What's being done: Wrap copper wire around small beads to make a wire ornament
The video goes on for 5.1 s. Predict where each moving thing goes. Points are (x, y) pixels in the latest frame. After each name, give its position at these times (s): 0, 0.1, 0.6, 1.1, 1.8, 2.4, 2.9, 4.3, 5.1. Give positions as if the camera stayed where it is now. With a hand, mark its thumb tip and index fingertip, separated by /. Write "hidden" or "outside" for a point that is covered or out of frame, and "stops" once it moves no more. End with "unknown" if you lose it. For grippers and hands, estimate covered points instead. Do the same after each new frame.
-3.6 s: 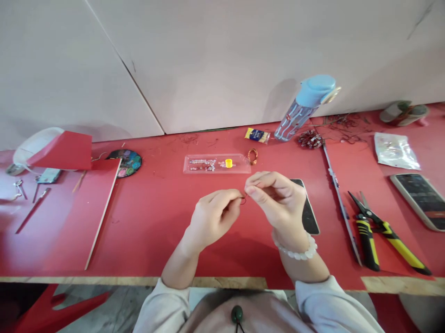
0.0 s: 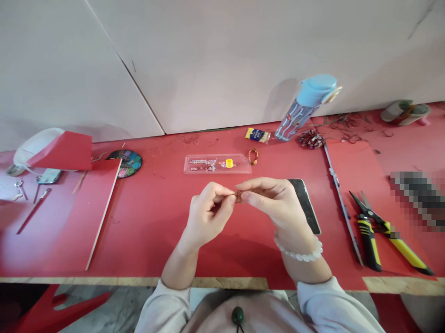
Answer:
thin reddish copper wire piece: (237, 196) (237, 196) (230, 193) (232, 192) (245, 199) (241, 195) (248, 207) (232, 199) (238, 194)
left hand: (233, 196)/(232, 202) (232, 196)/(232, 200) (225, 192)/(226, 194) (226, 190)/(230, 191) (236, 198)/(244, 200) (234, 198)/(241, 202) (240, 204)/(246, 211) (224, 200)/(225, 197) (231, 194)/(235, 195)
right hand: (239, 195)/(237, 189) (238, 196)/(235, 190) (231, 203)/(225, 203) (233, 195)/(231, 198) (255, 190)/(253, 198) (243, 194)/(252, 212) (251, 189)/(264, 211) (244, 192)/(242, 189) (244, 194)/(240, 199)

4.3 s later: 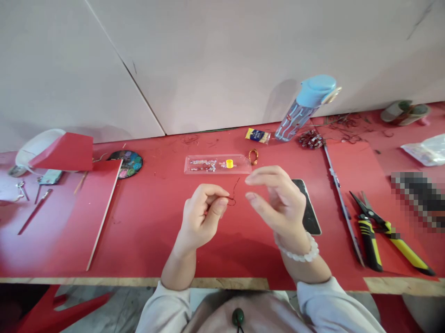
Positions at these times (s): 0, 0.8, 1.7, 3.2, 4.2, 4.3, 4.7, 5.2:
thin reddish copper wire piece: (232, 199) (238, 194) (236, 197) (235, 196) (236, 194) (235, 194) (232, 190) (234, 192)
left hand: (224, 200)/(225, 197) (231, 194)/(235, 195) (231, 198)/(236, 198) (231, 200)/(233, 200) (230, 196)/(232, 199) (230, 196)/(231, 199) (227, 191)/(227, 193) (230, 194)/(233, 193)
right hand: (244, 192)/(242, 189) (244, 194)/(241, 199) (240, 198)/(239, 204) (237, 191)/(233, 197) (237, 193)/(238, 195) (237, 192)/(237, 194) (234, 195)/(230, 190) (239, 194)/(233, 205)

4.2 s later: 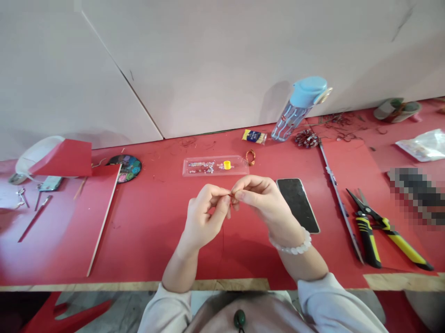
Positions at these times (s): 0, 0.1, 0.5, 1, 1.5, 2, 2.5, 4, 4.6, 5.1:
left hand: (227, 198)/(229, 201) (227, 197)/(228, 200) (224, 193)/(224, 194) (227, 195)/(230, 195) (225, 195)/(228, 192) (225, 194)/(229, 193) (222, 192)/(227, 190) (227, 196)/(232, 194) (226, 196)/(231, 192) (230, 197)/(236, 193)
right hand: (233, 194)/(235, 196) (233, 193)/(233, 195) (231, 196)/(227, 191) (236, 195)/(230, 206) (234, 191)/(227, 194) (231, 191)/(228, 204) (229, 192)/(224, 199) (230, 201)/(232, 203) stops

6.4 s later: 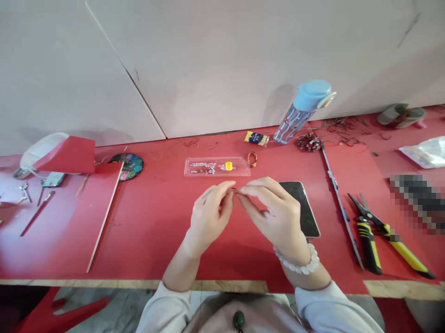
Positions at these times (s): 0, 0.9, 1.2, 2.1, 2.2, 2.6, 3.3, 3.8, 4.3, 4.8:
thin reddish copper wire piece: (235, 191) (240, 200) (239, 201) (243, 211) (243, 211) (240, 207) (238, 203) (236, 199) (235, 198) (232, 196)
left hand: (229, 192)/(237, 185) (233, 199)/(239, 198) (234, 202)/(241, 198) (239, 208)/(240, 214) (241, 207)/(239, 214) (234, 202)/(236, 210) (237, 198)/(231, 206) (234, 199)/(233, 203) (230, 200)/(234, 200) (228, 199)/(231, 196)
right hand: (240, 193)/(232, 195) (252, 199)/(253, 194) (238, 205)/(242, 210) (245, 202)/(251, 208) (248, 205)/(249, 201) (250, 196)/(246, 201) (241, 198)/(239, 205) (238, 192)/(242, 201) (237, 192)/(237, 198) (235, 197)/(230, 197)

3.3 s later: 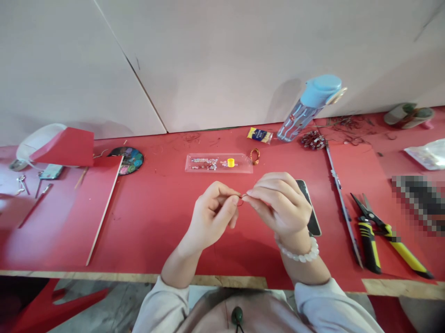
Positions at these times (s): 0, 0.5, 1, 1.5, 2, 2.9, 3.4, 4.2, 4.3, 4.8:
thin reddish copper wire piece: (241, 200) (239, 196) (238, 194) (235, 192) (239, 192) (238, 194) (240, 194) (233, 188) stops
left hand: (240, 195)/(234, 202) (238, 195)/(235, 200) (233, 197)/(237, 196) (231, 195)/(234, 192) (233, 196)/(237, 196) (234, 196)/(231, 196) (235, 196)/(233, 195) (230, 191)/(226, 191) stops
right hand: (244, 195)/(242, 202) (241, 189)/(245, 198) (241, 189)/(240, 194) (238, 194)/(233, 194) (239, 192)/(240, 193) (242, 192)/(238, 197) (238, 191)/(243, 191) (236, 190)/(233, 187) (235, 191)/(233, 195) (241, 192)/(234, 188)

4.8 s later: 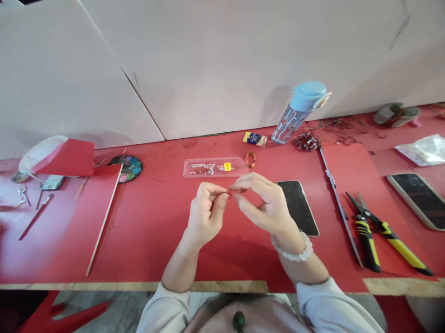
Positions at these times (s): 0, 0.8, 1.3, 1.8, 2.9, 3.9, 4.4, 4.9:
thin reddish copper wire piece: (230, 193) (232, 195) (230, 193) (240, 198) (234, 197) (240, 209) (236, 205) (234, 204)
left hand: (225, 196)/(223, 196) (228, 196)/(225, 197) (226, 194)/(223, 195) (232, 198)/(240, 200) (228, 198)/(234, 200) (238, 207)/(237, 217) (232, 206)/(231, 206) (231, 202)/(224, 205)
right hand: (237, 195)/(230, 191) (236, 197)/(233, 205) (236, 197)/(231, 199) (244, 199)/(255, 218) (238, 201)/(236, 204) (244, 208)/(247, 214) (239, 201)/(240, 205) (237, 200)/(237, 200)

